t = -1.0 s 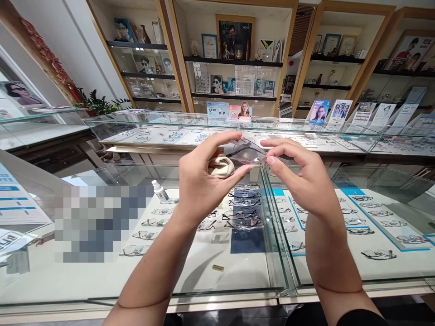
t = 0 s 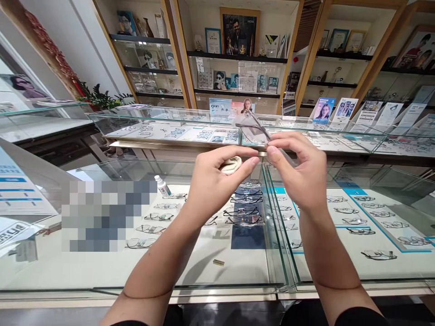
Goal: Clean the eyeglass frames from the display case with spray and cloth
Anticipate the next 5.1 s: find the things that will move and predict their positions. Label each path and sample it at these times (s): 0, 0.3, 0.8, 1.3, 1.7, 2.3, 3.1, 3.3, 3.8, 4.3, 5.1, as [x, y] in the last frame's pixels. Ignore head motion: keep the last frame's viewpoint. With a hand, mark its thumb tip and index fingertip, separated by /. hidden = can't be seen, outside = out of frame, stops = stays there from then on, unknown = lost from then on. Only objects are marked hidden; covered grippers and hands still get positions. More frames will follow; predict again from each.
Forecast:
clear grey eyeglasses: [262, 138] [250, 149] [225, 148] [210, 189] [211, 194] [210, 195] [198, 198] stops
round eyeglasses with dark temples: hidden hidden [208, 200] [208, 200] [208, 200] [208, 200] [211, 196] [212, 194] [210, 175] [238, 191] [240, 196]
cream cleaning cloth: [231, 165] [228, 159] [195, 144] hidden hidden hidden hidden hidden hidden [222, 196] [224, 197]
left hand: [261, 159]/[259, 157] [261, 152]/[251, 156] [224, 142]/[214, 142] [204, 181]/[205, 179] [205, 190]/[206, 188] [203, 194]/[206, 193] [206, 190]/[210, 188] [206, 189]/[210, 188] [204, 181]/[209, 177] [228, 198]/[240, 192] unknown
right hand: [269, 147]/[264, 152] [253, 157]/[243, 152] [270, 158]/[289, 190] [274, 172]/[292, 186] [285, 174]/[296, 181] [288, 175]/[298, 184] [285, 177]/[293, 183] [284, 184]/[288, 177] [279, 180]/[285, 173] [246, 196]/[254, 189] [243, 202]/[253, 194]

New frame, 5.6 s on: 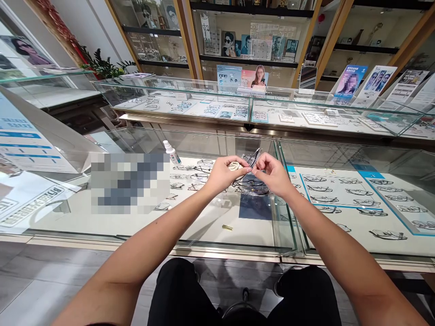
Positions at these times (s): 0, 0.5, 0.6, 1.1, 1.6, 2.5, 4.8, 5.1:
round eyeglasses with dark temples: [250, 164] [250, 163] [251, 163] [252, 164] [251, 163] [249, 161] [251, 160] [254, 156]
left hand: [256, 169]/[247, 169] [255, 168]/[247, 168] [255, 168]/[248, 169] [255, 168]/[250, 171] [252, 168]/[250, 172] [250, 162]/[248, 164] [252, 160]/[246, 166] [249, 159]/[245, 164]
right hand: [250, 171]/[264, 169] [251, 171]/[264, 170] [251, 171]/[264, 170] [253, 171]/[264, 171] [252, 169]/[264, 171] [254, 169]/[266, 170] [252, 165]/[256, 169] [265, 157]/[265, 161]

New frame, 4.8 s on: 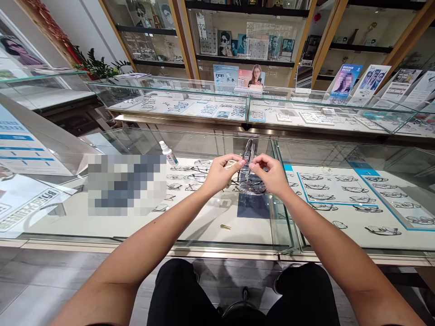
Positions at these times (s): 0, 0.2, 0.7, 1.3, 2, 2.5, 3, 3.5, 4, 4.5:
round eyeglasses with dark temples: [247, 159] [250, 156] [255, 153] [255, 150] [254, 150] [254, 148] [297, 136] [295, 136] stops
cream cleaning cloth: [230, 164] [227, 163] [231, 165] [228, 164] [228, 163] [233, 166] [235, 206] [238, 217] stops
small white spray bottle: [168, 154] [168, 154] [168, 154] [168, 154] [168, 154] [168, 154] [168, 154] [168, 154] [169, 152] [182, 155]
left hand: [248, 160]/[243, 165] [245, 158]/[241, 163] [247, 163]/[242, 168] [246, 158]/[239, 164] [244, 157]/[240, 162] [247, 160]/[246, 162] [253, 209]/[259, 197] [228, 153]/[227, 151] [182, 154]/[168, 145] unknown
right hand: [248, 165]/[253, 168] [261, 157]/[261, 161] [250, 161]/[268, 146] [260, 166]/[262, 145] [242, 172]/[243, 158] [246, 167]/[243, 163] [265, 153]/[262, 151] [267, 152]/[261, 156] stops

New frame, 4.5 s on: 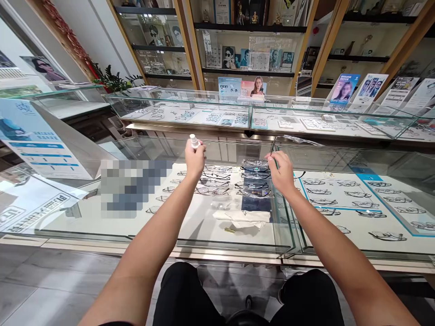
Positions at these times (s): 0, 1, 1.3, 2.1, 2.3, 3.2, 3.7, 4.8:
round eyeglasses with dark temples: [292, 142] [248, 170] [249, 169] [255, 160] [258, 158] [261, 156] [270, 151] [284, 146]
cream cleaning cloth: [242, 218] [242, 218] [242, 218] [242, 218] [242, 218] [242, 218] [242, 218] [250, 180]
small white spray bottle: [190, 160] [233, 169] [234, 168] [238, 172] [201, 146] [181, 155] stops
right hand: [270, 157]/[265, 161] [248, 171]/[243, 182] [249, 169]/[244, 180] [257, 161]/[251, 168] [261, 159]/[255, 165] [265, 156]/[260, 163] [273, 151]/[268, 155] [287, 146]/[282, 150]

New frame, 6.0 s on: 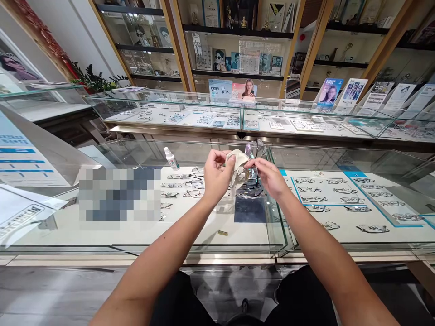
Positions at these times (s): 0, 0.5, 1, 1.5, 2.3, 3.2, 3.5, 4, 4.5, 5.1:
cream cleaning cloth: [235, 174] [237, 181] [245, 183] [247, 181] [247, 185] [242, 186] [247, 187] [251, 186] [244, 180] [248, 186]
left hand: [239, 156]/[227, 161] [242, 158]/[230, 163] [250, 162]/[240, 168] [255, 169]/[243, 165] [261, 177]/[256, 174] [254, 164]/[249, 173] [252, 164]/[254, 175] [262, 179]/[259, 170] [261, 172]/[254, 168] [252, 164]/[256, 170]
right hand: [253, 160]/[248, 168] [258, 157]/[253, 163] [256, 157]/[252, 164] [255, 159]/[251, 163] [254, 161]/[251, 166] [250, 163]/[239, 164] [253, 162]/[244, 164] [256, 159]/[249, 162] [253, 162]/[255, 165] [253, 162]/[251, 164]

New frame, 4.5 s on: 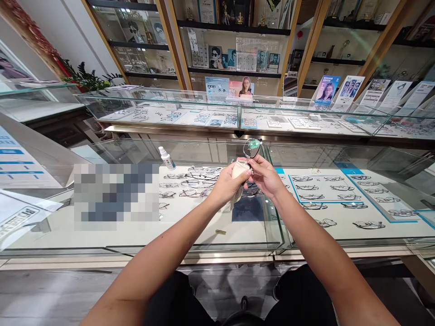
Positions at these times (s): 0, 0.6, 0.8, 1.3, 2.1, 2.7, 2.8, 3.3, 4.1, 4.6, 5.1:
cream cleaning cloth: [240, 179] [244, 185] [247, 184] [247, 184] [243, 180] [242, 186] [245, 187] [236, 186] [242, 185] [240, 181] [244, 180]
left hand: [257, 171]/[251, 167] [247, 163]/[253, 168] [247, 164]/[252, 166] [252, 171]/[256, 171] [256, 170]/[252, 166] [248, 163]/[250, 165] [246, 161]/[250, 163] [239, 157]/[239, 164] [247, 166]/[242, 165] [247, 162]/[242, 167] [256, 175]/[251, 169]

